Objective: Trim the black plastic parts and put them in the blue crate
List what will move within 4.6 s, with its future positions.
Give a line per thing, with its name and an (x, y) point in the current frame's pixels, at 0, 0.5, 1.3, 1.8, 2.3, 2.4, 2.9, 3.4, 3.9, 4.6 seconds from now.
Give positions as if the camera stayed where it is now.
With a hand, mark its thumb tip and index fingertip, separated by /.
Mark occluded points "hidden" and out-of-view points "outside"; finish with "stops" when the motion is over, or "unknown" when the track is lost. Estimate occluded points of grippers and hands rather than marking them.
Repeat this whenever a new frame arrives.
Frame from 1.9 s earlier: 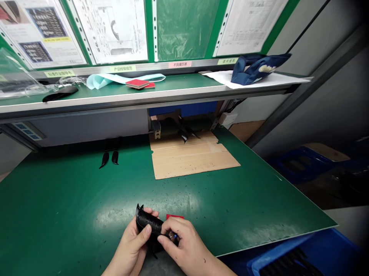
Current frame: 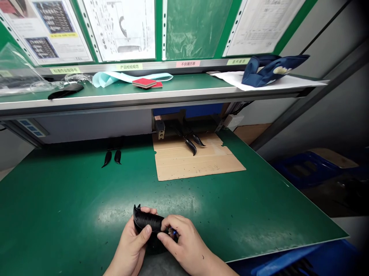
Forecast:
stack of curved black plastic parts: (148, 222) (151, 226) (155, 233) (156, 231) (154, 226) (155, 225) (154, 220) (153, 214) (151, 221) (154, 235)
blue utility knife: (174, 234) (181, 240) (186, 245) (193, 238) (191, 231) (192, 230) (190, 225) (190, 217) (191, 222) (202, 235)
left hand: (148, 222)/(147, 210) (151, 228)/(149, 213) (155, 235)/(152, 219) (156, 233)/(153, 218) (154, 226)/(152, 214) (154, 225)/(151, 213) (152, 219)/(152, 209) (150, 213)/(150, 204) (148, 220)/(148, 209) (153, 234)/(153, 223)
right hand: (160, 235)/(165, 235) (165, 239)/(168, 237) (169, 245)/(177, 244) (170, 248)/(170, 235) (167, 241)/(171, 234) (168, 239)/(170, 230) (166, 234)/(172, 231) (166, 227)/(169, 219) (166, 238)/(170, 229) (169, 255)/(175, 241)

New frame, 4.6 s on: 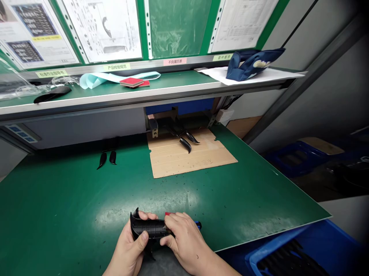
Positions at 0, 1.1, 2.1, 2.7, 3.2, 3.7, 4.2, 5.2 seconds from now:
stack of curved black plastic parts: (148, 228) (150, 233) (149, 235) (150, 236) (150, 242) (151, 244) (153, 245) (153, 248)
blue utility knife: (193, 225) (197, 225) (200, 224) (203, 228) (198, 223) (207, 218) (208, 221) (209, 222)
left hand: (145, 228)/(146, 217) (149, 233)/(148, 222) (148, 235)/(146, 223) (150, 236)/(148, 225) (146, 244)/(141, 230) (149, 250)/(147, 229) (156, 251)/(153, 234) (152, 251)/(146, 231)
right hand: (161, 245)/(169, 234) (161, 248)/(170, 235) (162, 253)/(170, 234) (160, 245)/(171, 236) (168, 267)/(170, 230) (168, 270)/(176, 236) (166, 268)/(179, 241) (179, 274)/(181, 243)

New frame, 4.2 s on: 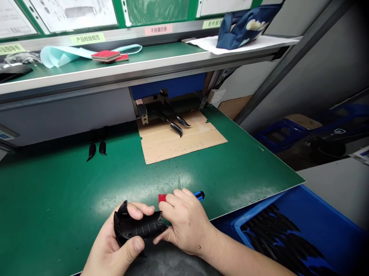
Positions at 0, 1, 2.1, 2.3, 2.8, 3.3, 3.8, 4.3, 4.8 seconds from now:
stack of curved black plastic parts: (140, 226) (138, 229) (140, 234) (141, 236) (143, 238) (142, 234) (141, 225) (149, 233) (147, 237)
blue utility knife: (195, 197) (195, 199) (185, 207) (183, 210) (167, 219) (167, 220) (176, 216) (174, 229) (172, 234)
left hand: (141, 232)/(139, 216) (135, 232)/(131, 214) (135, 237)/(126, 221) (133, 237)/(123, 222) (136, 229)/(123, 220) (136, 226)/(125, 218) (133, 225)/(130, 207) (148, 215)/(150, 205) (157, 227)/(151, 227)
right hand: (153, 245)/(169, 218) (163, 249)/(170, 220) (162, 261)/(170, 220) (161, 268)/(169, 223) (159, 264)/(161, 221) (162, 250)/(168, 230) (164, 236)/(171, 222) (142, 260)/(152, 222) (139, 257)/(150, 225)

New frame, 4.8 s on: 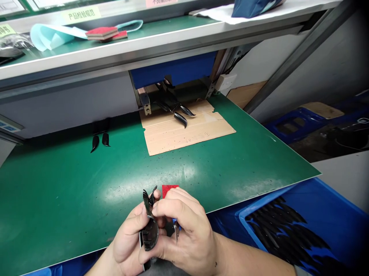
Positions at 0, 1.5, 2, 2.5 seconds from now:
stack of curved black plastic parts: (150, 228) (78, 206) (116, 207) (131, 204)
blue utility knife: (176, 227) hidden (159, 224) (172, 213)
left hand: (161, 218)/(154, 218) (60, 199)/(67, 195) (95, 183)/(109, 178) (106, 189)/(121, 183)

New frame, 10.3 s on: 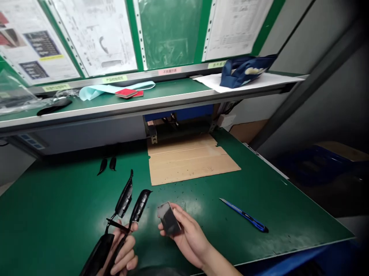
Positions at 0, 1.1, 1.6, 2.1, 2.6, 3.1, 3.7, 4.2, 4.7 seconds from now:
red sanding pad: (169, 219) (145, 219) (164, 198) (155, 205) (156, 222) (158, 224) stops
black plastic sprue with molded parts: (118, 225) hidden (118, 233) (122, 229) (125, 228) (136, 234) (128, 231) (125, 210) (106, 215)
curved glossy black plastic part: hidden hidden hidden hidden hidden (150, 219) (154, 230) (143, 211) (134, 231)
right hand: (174, 209)/(166, 207) (149, 240)/(137, 225) (167, 200)/(160, 193) (159, 206)/(149, 198) (160, 222)/(148, 217) (161, 218)/(156, 203) (162, 218)/(159, 218) (141, 221)/(140, 207) (136, 252)/(132, 222)

